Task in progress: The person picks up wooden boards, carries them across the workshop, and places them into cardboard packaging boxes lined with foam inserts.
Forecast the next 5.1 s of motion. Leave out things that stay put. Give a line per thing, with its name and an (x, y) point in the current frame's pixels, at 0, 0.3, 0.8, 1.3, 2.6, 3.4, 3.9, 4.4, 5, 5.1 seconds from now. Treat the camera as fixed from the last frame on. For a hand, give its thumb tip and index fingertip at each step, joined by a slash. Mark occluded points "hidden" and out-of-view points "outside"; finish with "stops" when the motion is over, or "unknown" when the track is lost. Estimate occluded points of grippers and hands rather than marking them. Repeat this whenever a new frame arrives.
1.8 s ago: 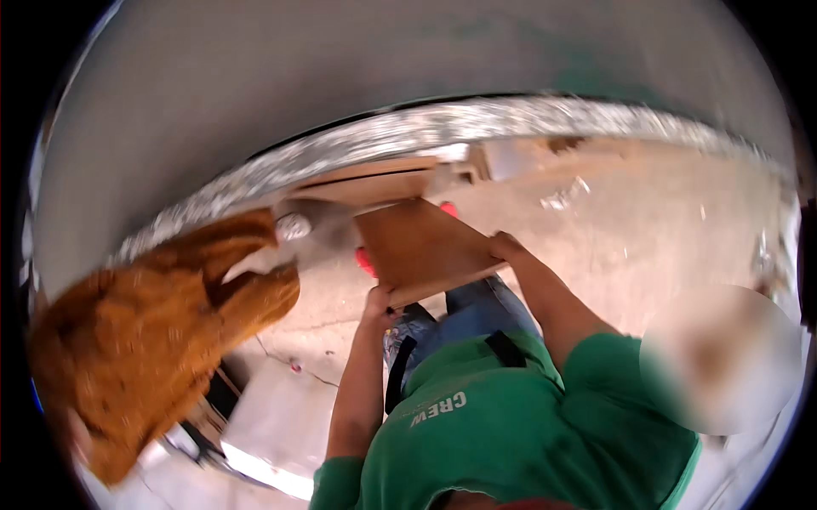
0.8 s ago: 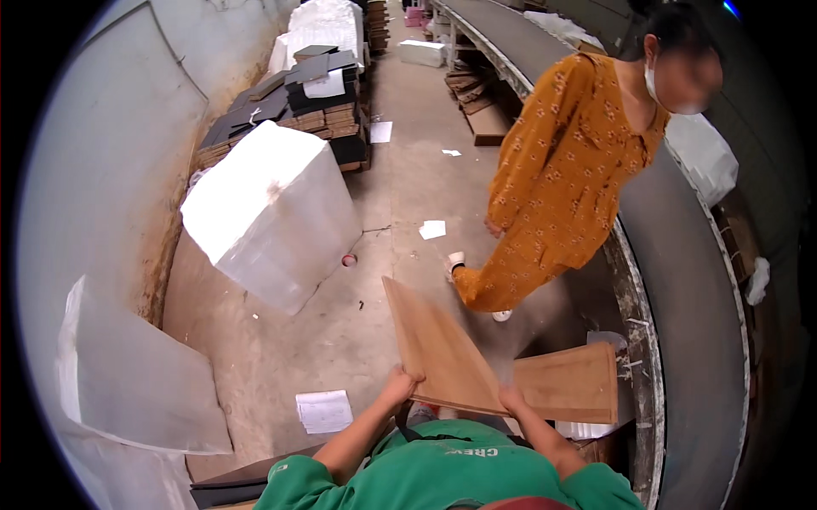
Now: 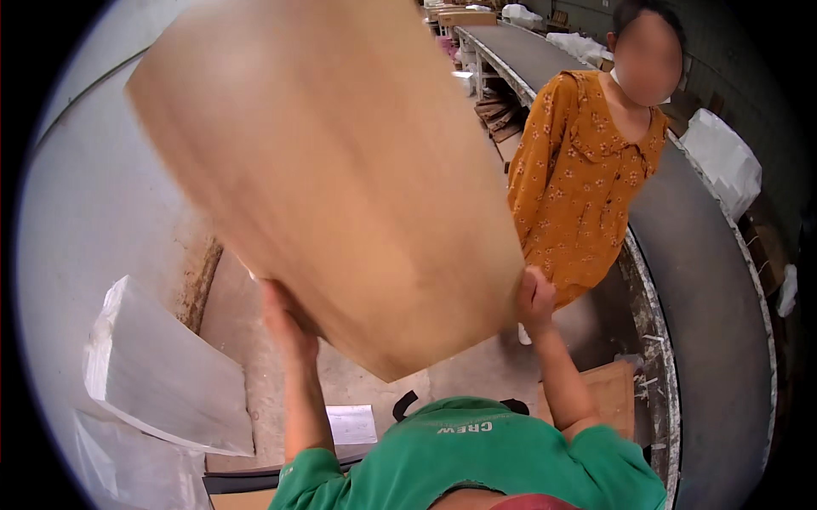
stack of wide wooden panels: (338, 178) (352, 271) (345, 311) (321, 216) (405, 61) (467, 57) (488, 63) (516, 76) stops
left hand: (272, 298)/(284, 273) (285, 358)/(292, 334) (285, 390)/(288, 366) unknown
right hand: (525, 273)/(521, 281) (536, 321)/(535, 325) (521, 321)/(515, 316) (439, 236)/(431, 230) (464, 72)/(460, 78) (500, 65)/(500, 69) (502, 70)/(497, 76) (531, 80)/(530, 88) (533, 87)/(528, 94) (532, 87)/(527, 94)

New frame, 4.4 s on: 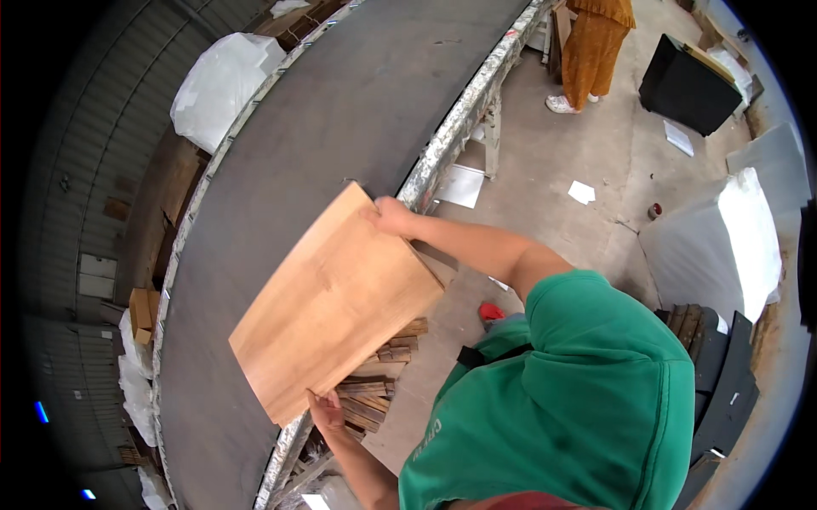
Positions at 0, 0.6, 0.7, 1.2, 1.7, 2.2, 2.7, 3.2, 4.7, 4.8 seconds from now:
left hand: (302, 395)/(312, 388) (319, 378)/(332, 372) (318, 380)/(332, 374) (321, 377)/(333, 372) (323, 366)/(336, 359) (325, 357)/(339, 349) (328, 355)/(344, 350) (329, 355)/(343, 350) (325, 377)/(337, 377) (325, 377)/(336, 377)
right hand: (361, 214)/(378, 217) (363, 220)/(384, 229) (364, 223)/(384, 231) (363, 222)/(375, 230) (369, 203)/(383, 210) (368, 196)/(385, 205) (370, 192)/(387, 199) (370, 193)/(388, 199) (362, 212)/(378, 216) (361, 213)/(377, 216)

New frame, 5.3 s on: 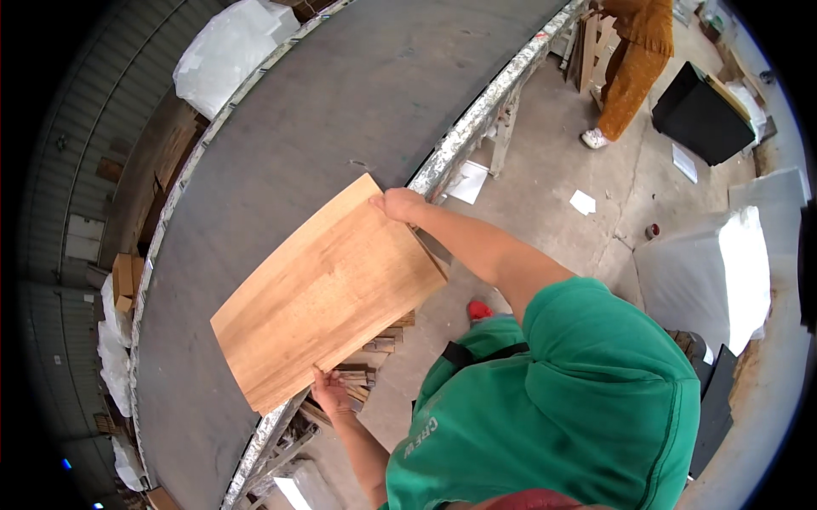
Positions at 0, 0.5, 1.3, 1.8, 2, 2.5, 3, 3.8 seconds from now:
stack of wide wooden panels: (327, 293) (336, 336) outside outside outside outside outside outside
left hand: (311, 371)/(323, 371) (301, 404)/(307, 389) outside outside outside outside outside outside
right hand: (373, 201)/(390, 209) (447, 260)/(447, 260) (250, 443)/(257, 433) outside outside outside outside outside

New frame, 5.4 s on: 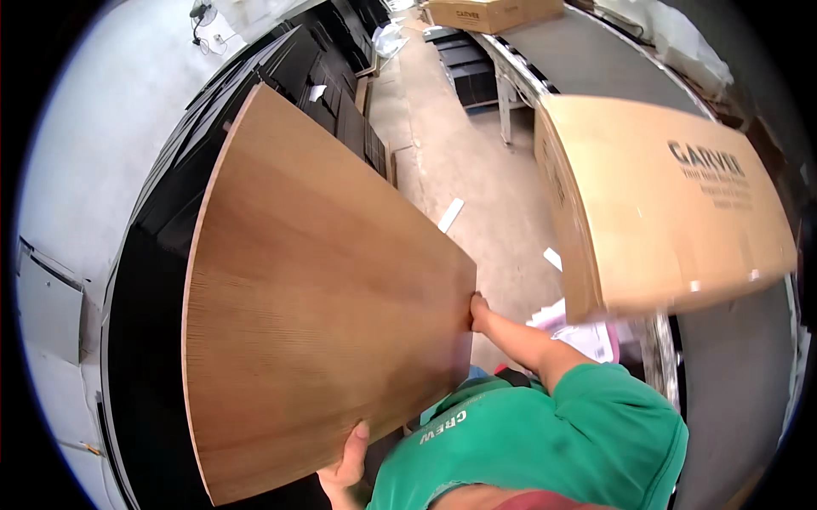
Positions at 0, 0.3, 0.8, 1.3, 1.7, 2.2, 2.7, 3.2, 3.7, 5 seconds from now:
stack of wide wooden panels: (325, 293) (355, 181) (382, 79) (363, 48) (359, 30) (358, 19) (371, 6) outside outside outside
left hand: (358, 429)/(350, 414) (373, 239)/(361, 220) (373, 87)/(373, 82) (365, 42)/(362, 39) (354, 28)/(353, 26) (358, 13)/(356, 11) (364, 2)/(364, 0) outside outside outside
right hand: (474, 292)/(457, 297) (476, 241)/(462, 245) (480, 144)/(467, 149) (436, 91)/(430, 97) (426, 67)/(417, 71) (408, 53)/(402, 57) (417, 32)/(411, 35) (413, 17)/(407, 20) (405, 9)/(402, 12) outside

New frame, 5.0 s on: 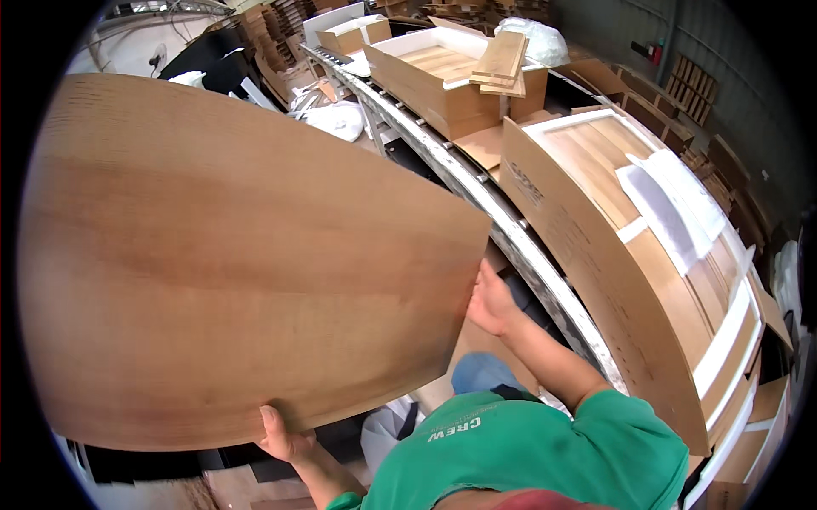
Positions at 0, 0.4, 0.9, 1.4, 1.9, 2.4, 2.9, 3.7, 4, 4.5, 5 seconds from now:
stack of wide wooden panels: (262, 261) (294, 104) (352, 57) (497, 106) (598, 210) (640, 252) (579, 140) stops
bundle of narrow wooden planks: (502, 61) (502, 61) (502, 61) (502, 61) (502, 61) (502, 61) (516, 65) (460, 46) (455, 55) (469, 66) (471, 70)
left hand: (263, 412)/(241, 383) (235, 183)/(235, 175) (285, 91)/(296, 86) (441, 64)/(452, 66) (524, 113)/(536, 122) (469, 42)/(473, 49) (509, 44)/(515, 59) (438, 31)/(444, 37) (437, 44)/(440, 50) (441, 60)/(439, 63) (439, 63)/(466, 51)
right hand: (483, 258)/(452, 261) (428, 136)/(421, 134) (437, 92)/(432, 99) (511, 204)/(521, 214) (556, 331)/(555, 349) (481, 333)/(486, 323) (530, 88)/(534, 112) (496, 52)/(511, 63) (493, 57)/(506, 72) (502, 76)/(520, 86) (480, 75)/(501, 65)

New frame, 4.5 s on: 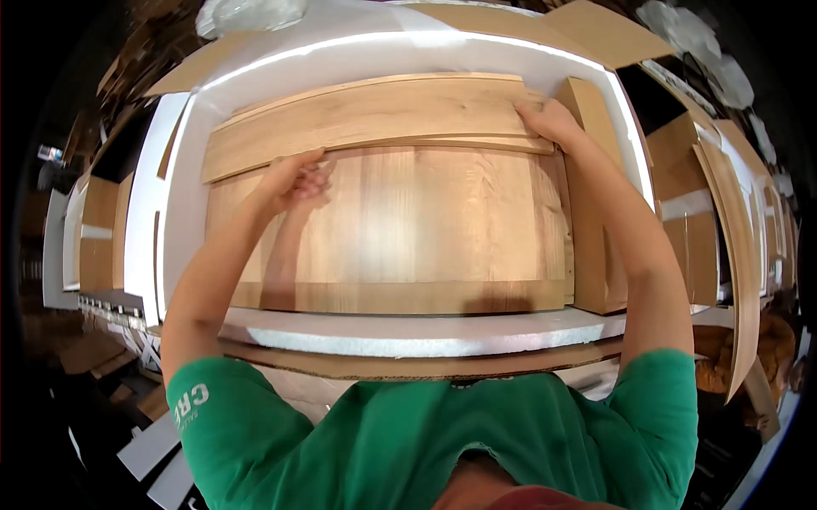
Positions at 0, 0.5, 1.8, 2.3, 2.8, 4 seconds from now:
bundle of narrow wooden planks: (377, 115) (381, 118) (385, 126) (379, 126) (383, 127) (184, 130)
left hand: (320, 161)/(317, 167) (320, 168)/(336, 88) (415, 166)/(438, 122) (431, 159)/(463, 128) (443, 161)/(476, 136) (172, 199)/(154, 172)
right hand: (517, 112)/(539, 110) (480, 140)/(467, 76) (527, 112)/(532, 123) (519, 125)/(524, 138) (557, 116)/(532, 145) (183, 112)/(200, 107)

